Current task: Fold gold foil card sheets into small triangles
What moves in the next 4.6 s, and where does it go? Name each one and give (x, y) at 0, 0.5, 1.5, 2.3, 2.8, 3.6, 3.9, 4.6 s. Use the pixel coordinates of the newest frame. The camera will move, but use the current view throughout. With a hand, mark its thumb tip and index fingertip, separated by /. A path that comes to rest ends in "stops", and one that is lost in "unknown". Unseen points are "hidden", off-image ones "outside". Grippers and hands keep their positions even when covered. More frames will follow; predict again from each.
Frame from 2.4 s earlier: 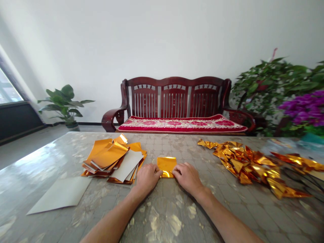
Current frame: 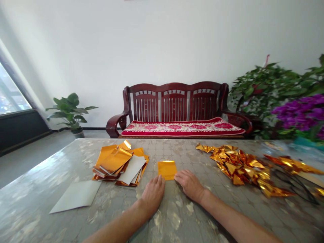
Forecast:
gold foil card sheet: (167, 171) (172, 171) (182, 190) (170, 174) stops
left hand: (160, 187)/(165, 181) (163, 178)/(164, 172) (169, 186)/(167, 180) (168, 183)/(168, 183) (166, 180)/(165, 184) (164, 177)/(162, 180) (165, 176)/(161, 179) (169, 182)/(170, 184)
right hand: (180, 180)/(174, 180) (175, 190)/(172, 192) (177, 180)/(175, 175) (178, 181)/(179, 183) (177, 181)/(178, 184) (178, 178)/(177, 178) stops

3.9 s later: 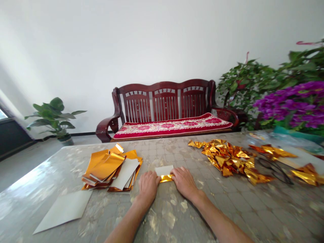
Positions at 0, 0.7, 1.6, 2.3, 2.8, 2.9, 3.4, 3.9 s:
gold foil card sheet: (165, 173) (165, 173) (167, 175) (165, 183) stops
left hand: (159, 176)/(156, 179) (164, 181)/(165, 183) (159, 189)/(161, 182) (159, 180)/(166, 173) stops
right hand: (172, 176)/(171, 175) (171, 177)/(169, 177) (178, 181)/(176, 185) (175, 179)/(169, 181) (173, 179)/(167, 179) stops

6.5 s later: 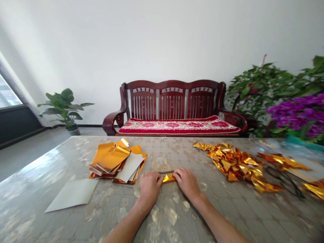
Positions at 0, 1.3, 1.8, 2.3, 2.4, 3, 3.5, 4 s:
left hand: (162, 176)/(161, 181) (160, 176)/(156, 180) (160, 176)/(156, 180) (159, 177)/(154, 178) (159, 177)/(154, 176) (167, 184)/(171, 181) (172, 192)/(173, 181) (169, 197)/(170, 184)
right hand: (175, 173)/(175, 176) (177, 174)/(176, 176) (177, 174)/(176, 176) (177, 174)/(177, 176) (177, 173)/(177, 176) (177, 174)/(177, 176) (175, 173)/(177, 169) (174, 172)/(177, 164)

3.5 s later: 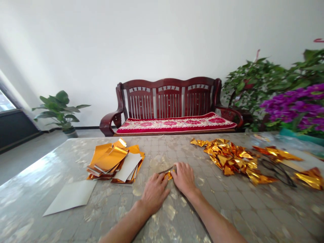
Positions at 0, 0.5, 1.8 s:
left hand: (170, 189)/(171, 178) (168, 194)/(168, 181) (163, 177)/(163, 182)
right hand: (173, 170)/(174, 166) (172, 169)/(175, 161) (168, 177)/(167, 179)

